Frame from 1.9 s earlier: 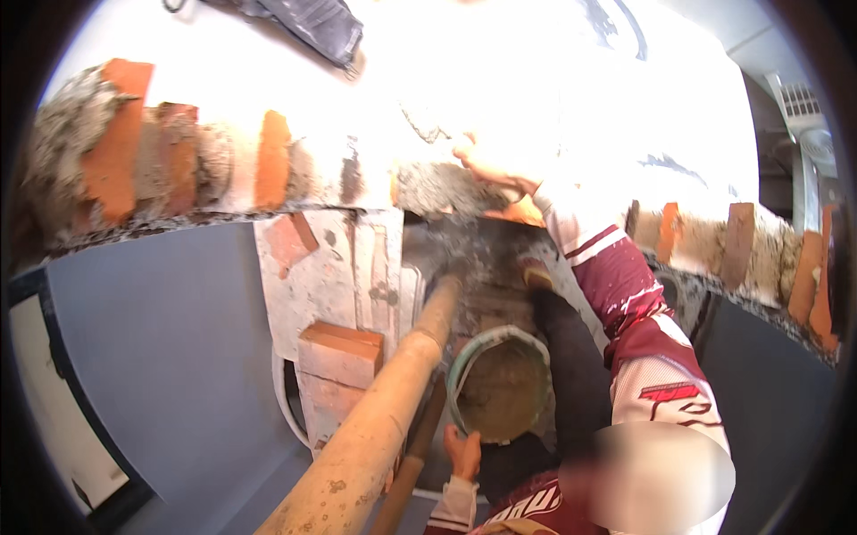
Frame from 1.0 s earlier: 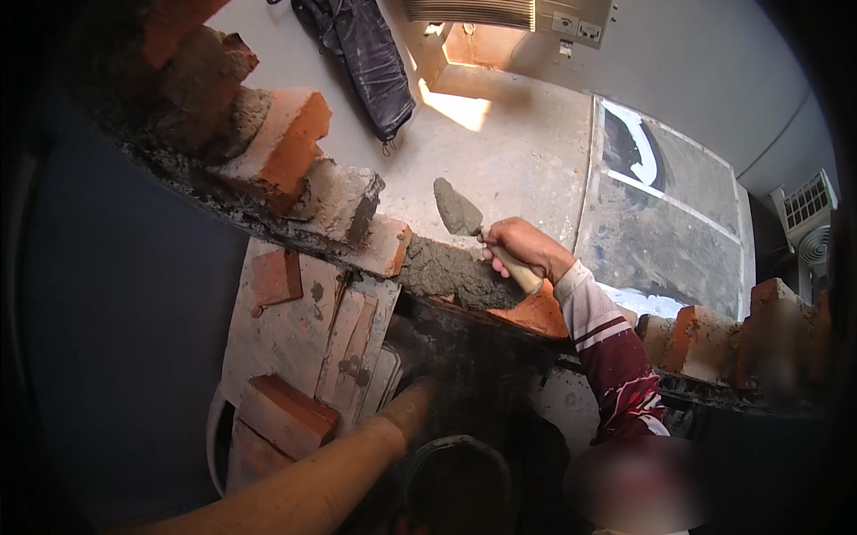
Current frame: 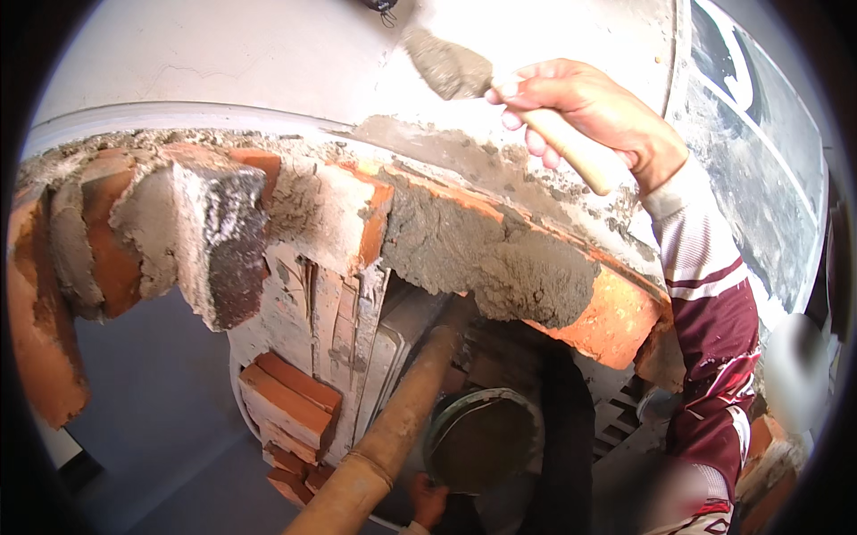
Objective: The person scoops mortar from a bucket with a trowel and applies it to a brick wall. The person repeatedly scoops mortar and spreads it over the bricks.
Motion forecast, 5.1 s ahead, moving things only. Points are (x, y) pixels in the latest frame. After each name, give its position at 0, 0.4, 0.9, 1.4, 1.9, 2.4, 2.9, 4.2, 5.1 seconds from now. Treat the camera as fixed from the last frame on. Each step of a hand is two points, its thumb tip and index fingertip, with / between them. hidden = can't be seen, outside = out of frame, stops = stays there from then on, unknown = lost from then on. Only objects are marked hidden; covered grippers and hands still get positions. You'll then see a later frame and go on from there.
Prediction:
metal trowel with wooden handle: (493, 91) (572, 15) (463, 89) (523, 33) (443, 70) (444, 47) (435, 154) (463, 121) (484, 84)
green bucket of mortar: (483, 440) (484, 439) (486, 441) (493, 440) (496, 437) (492, 432) (496, 432) (498, 429) (499, 426)
left hand: (447, 488)/(436, 476) (446, 479)/(436, 472) (445, 482)/(434, 474) (448, 483)/(436, 476) (450, 483)/(433, 480) (457, 488)/(441, 477) (462, 487)/(448, 477) stops
right hand: (511, 91)/(512, 116) (558, 39)/(556, 52) (496, 131)/(503, 122) (486, 43)/(495, 52) (406, 90)/(425, 98) (453, 89)/(461, 94) (483, 179)/(481, 172) (497, 146)/(497, 130) (526, 117)/(517, 116)

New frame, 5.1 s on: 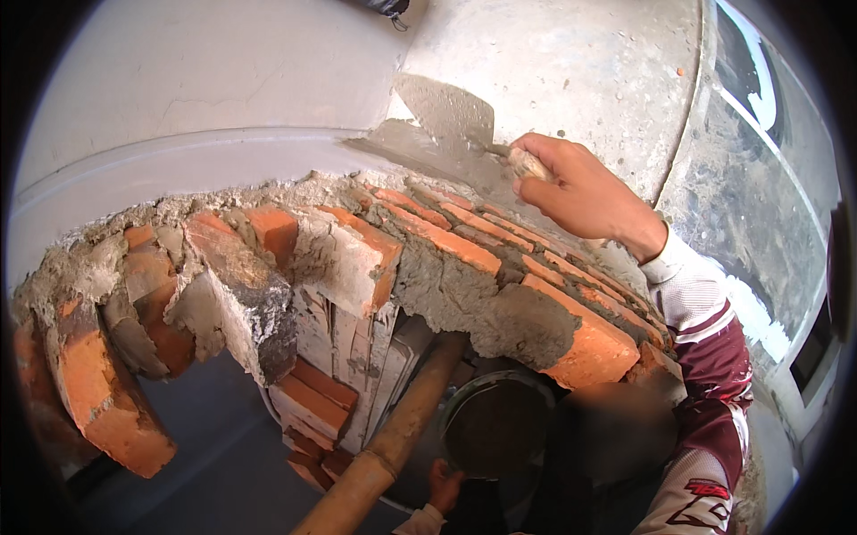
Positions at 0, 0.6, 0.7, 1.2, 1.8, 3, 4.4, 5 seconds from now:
metal trowel with wooden handle: (485, 142) (480, 172) (489, 174) (537, 92) (549, 391) (588, 301) (547, 312) (541, 289)
green bucket of mortar: (498, 424) (498, 424) (497, 424) (493, 431) (485, 434) (514, 387) (502, 380) (502, 379)
left hand: (464, 474)/(451, 464) (462, 476)/(450, 464) (461, 476)/(449, 464) (459, 481)/(450, 470) (454, 475)/(447, 469) (492, 423)/(485, 420) (474, 400)/(470, 403) (474, 400)/(470, 401)
right hand: (523, 183)/(517, 172) (510, 207)/(507, 182) (517, 205)/(514, 182) (550, 122)/(562, 118) (536, 426)/(547, 416) (590, 307)/(599, 302) (547, 318)/(557, 320) (542, 290)/(551, 296)

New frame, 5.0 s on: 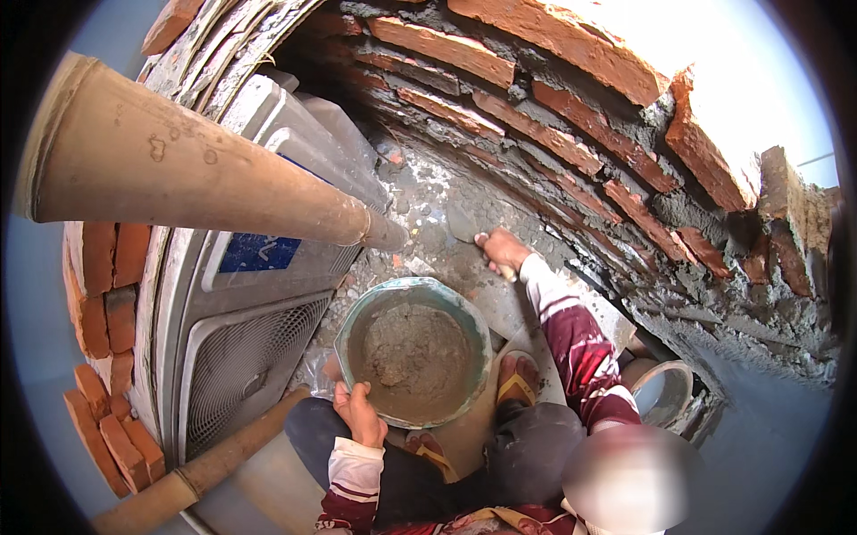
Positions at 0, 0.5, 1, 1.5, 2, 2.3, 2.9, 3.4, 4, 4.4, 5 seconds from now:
metal trowel with wooden handle: (475, 239) (492, 220) (477, 288) (494, 76) (446, 166) (496, 288) (472, 356) (504, 325) (483, 357) (477, 362) (518, 298)
green bucket of mortar: (414, 353) (415, 352) (422, 342) (423, 312) (425, 311) (440, 327) (449, 327) (451, 327) (449, 329) (448, 330) (454, 325)
left hand: (364, 385)/(358, 386) (370, 383)/(362, 384) (374, 364)/(368, 361) (381, 332)/(371, 338) (380, 325)/(377, 321) (401, 339)/(396, 317) (408, 333)/(405, 312) (411, 330)/(406, 307) (412, 330)/(406, 307) (413, 332)/(407, 307) (407, 326)/(397, 306)
right hand: (478, 238)/(488, 254) (493, 229)/(508, 228) (513, 319)/(511, 296) (465, 118)/(474, 112) (460, 223)/(475, 202) (525, 316)/(530, 302) (483, 383)/(487, 368) (508, 354)/(517, 345) (500, 370)/(507, 364) (489, 374)/(503, 363) (544, 320)/(563, 310)

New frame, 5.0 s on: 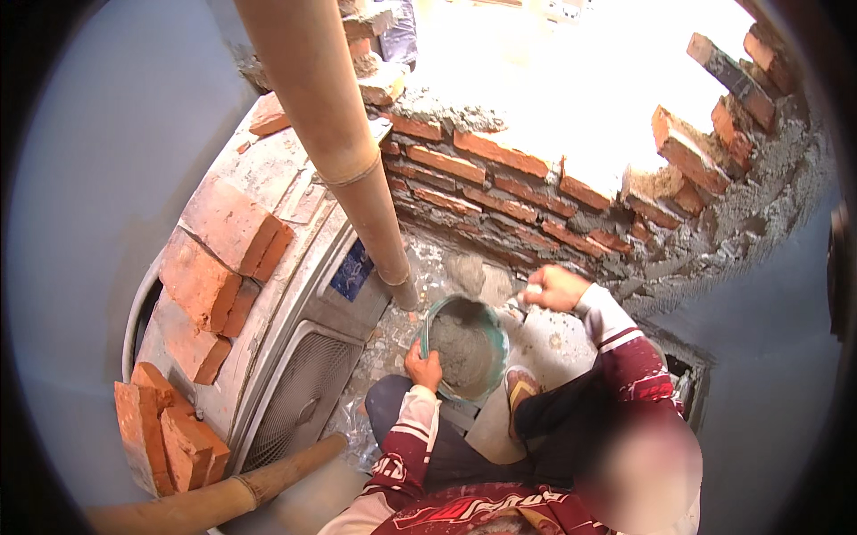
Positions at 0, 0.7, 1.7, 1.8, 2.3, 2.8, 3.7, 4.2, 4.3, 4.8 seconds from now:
metal trowel with wooden handle: (506, 293) (464, 71) (489, 320) (477, 340) (494, 377) (470, 387) (468, 390) (491, 356) (473, 388) (492, 356)
left hand: (431, 352)/(421, 341) (429, 354)/(421, 343) (432, 352)/(426, 341) (434, 356)/(426, 343) (445, 357)/(440, 339) (441, 355)/(436, 338) (445, 358)/(442, 338) (441, 354)/(435, 338) (442, 354)/(436, 338) (433, 350)/(425, 337)
right hand: (523, 298)/(534, 297) (477, 86)/(482, 83) (499, 330)/(503, 329) (492, 352)/(495, 352) (502, 378)/(507, 373) (481, 386)/(488, 382) (479, 392)/(488, 388) (501, 361)/(504, 362) (488, 384)/(491, 382) (506, 360)/(515, 362)

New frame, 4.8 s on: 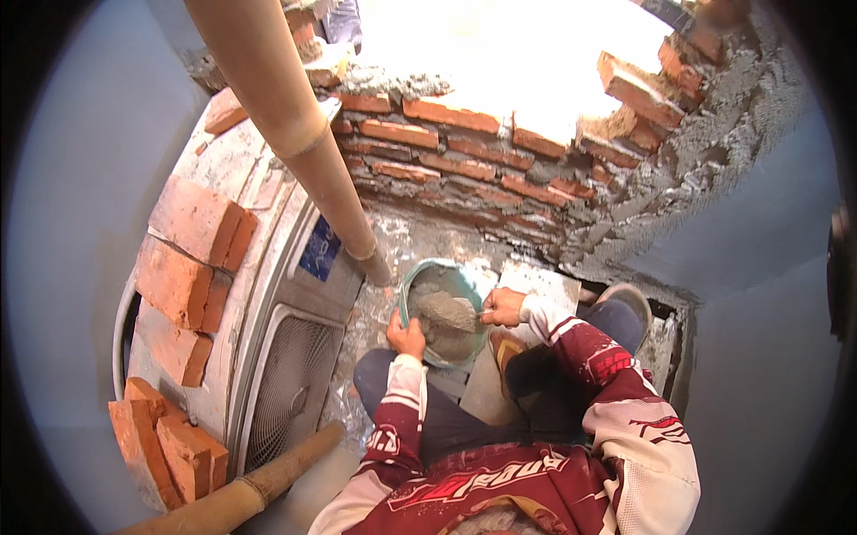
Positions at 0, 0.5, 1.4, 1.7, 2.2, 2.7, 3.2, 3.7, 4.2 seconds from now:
metal trowel with wooden handle: (471, 317) (512, 87) (477, 309) (449, 352) (474, 323) (458, 347) (512, 223) (566, 118) (518, 158)
left hand: (413, 321)/(404, 309) (412, 319)/(405, 308) (430, 320)/(420, 303) (426, 324)/(417, 305) (429, 325)/(422, 306) (418, 322)/(408, 307) stops
right hand: (487, 318)/(495, 320) (521, 104)/(526, 107) (487, 318)/(491, 316) (455, 353)/(461, 355) (482, 321)/(488, 321) (466, 350)/(475, 349) (524, 231)/(533, 236) (567, 149)/(572, 138) (507, 190)/(515, 181)

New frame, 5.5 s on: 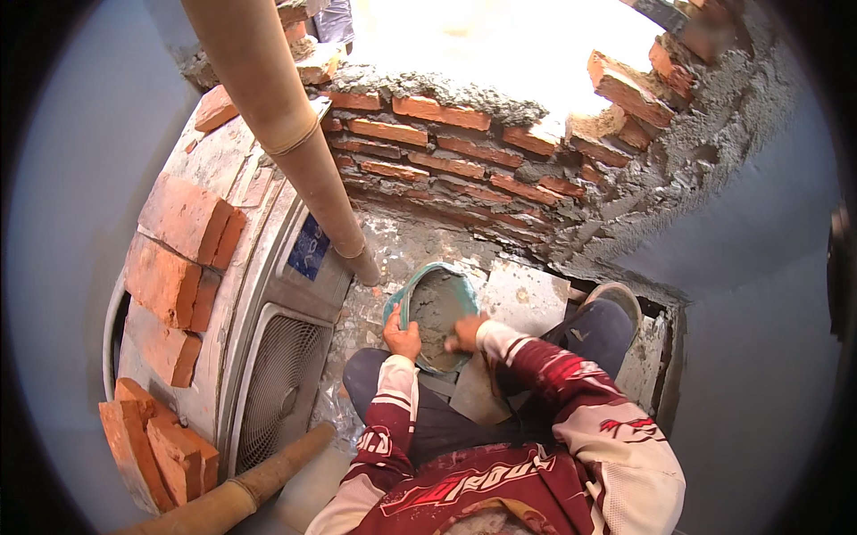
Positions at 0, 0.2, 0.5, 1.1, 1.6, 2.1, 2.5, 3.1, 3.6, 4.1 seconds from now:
metal trowel with wooden handle: (447, 342) (472, 334) (472, 334) (472, 334) (472, 334) (452, 333) (451, 303) (448, 336) (439, 344) (450, 352)
right hand: (453, 339)/(462, 331) (489, 194)/(485, 180) (665, 318)/(646, 286) (535, 383)/(514, 369) (564, 373)/(535, 353) (460, 339)/(463, 328) (461, 318)/(463, 316) (466, 340)/(472, 336) (449, 353)/(455, 346) (454, 350)/(464, 346)

